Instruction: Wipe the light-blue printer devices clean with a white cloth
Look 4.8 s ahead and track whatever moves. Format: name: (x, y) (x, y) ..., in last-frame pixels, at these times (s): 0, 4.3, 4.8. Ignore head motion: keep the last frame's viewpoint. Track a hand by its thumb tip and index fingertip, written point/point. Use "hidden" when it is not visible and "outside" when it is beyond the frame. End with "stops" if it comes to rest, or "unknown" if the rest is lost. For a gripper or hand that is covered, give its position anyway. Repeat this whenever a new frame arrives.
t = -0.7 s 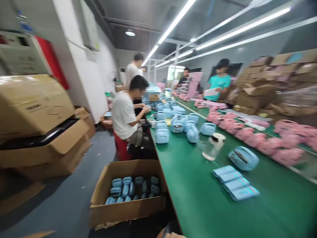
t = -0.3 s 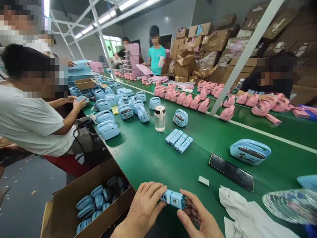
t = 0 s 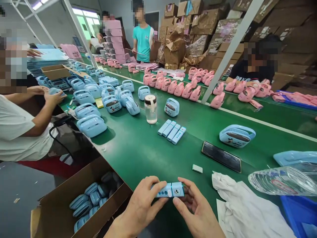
light-blue stick-shaped device: (169, 190) (137, 156) (137, 156)
light-blue printer with handle: (237, 136) (237, 136) (214, 125)

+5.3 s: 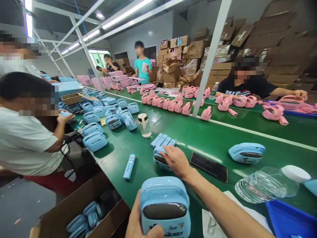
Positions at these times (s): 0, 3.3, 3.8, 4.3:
light-blue printer with handle: (165, 208) (198, 196) (204, 183) (230, 213)
light-blue printer with handle: (163, 158) (178, 166) stops
white cloth: (233, 218) (251, 226) (251, 222) (251, 218)
left hand: (163, 221)/(159, 191) (180, 188)/(184, 180) (192, 171)/(200, 173) (240, 230)/(204, 172)
right hand: (160, 153)/(163, 151) (238, 202)/(219, 190) unknown

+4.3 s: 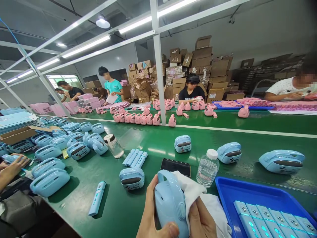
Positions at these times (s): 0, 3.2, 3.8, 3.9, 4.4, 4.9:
light-blue printer with handle: (171, 204) (173, 202) (176, 209) (182, 208) (158, 196) (168, 216)
white cloth: (198, 202) hidden (208, 213) (209, 213) (186, 216) (192, 210)
left hand: (169, 214)/(158, 175) (174, 223)/(168, 194) (174, 228)/(166, 189) (184, 233)/(171, 198) (150, 201)/(158, 182) (146, 202)/(164, 187)

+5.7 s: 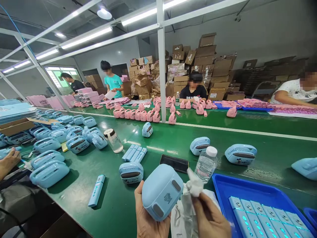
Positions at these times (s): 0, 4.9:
light-blue printer with handle: (162, 192) (190, 211)
left hand: (147, 179)/(154, 179) outside/(186, 189)

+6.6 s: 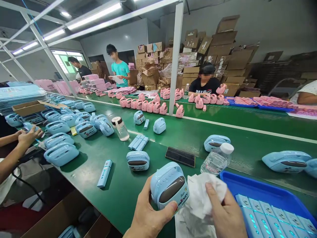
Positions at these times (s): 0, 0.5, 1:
light-blue printer with handle: (169, 188) (161, 195) (153, 201)
white cloth: (201, 198) (193, 197) (185, 196)

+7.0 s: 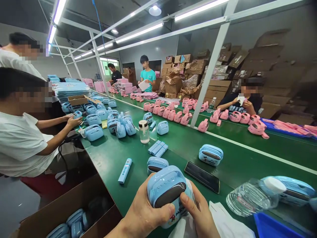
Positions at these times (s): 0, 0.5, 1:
light-blue printer with handle: (169, 192) (184, 194) (195, 213)
white cloth: (198, 218) (211, 229) outside
left hand: (176, 208)/(173, 181) (190, 226)/(185, 185) (179, 180)/(190, 186)

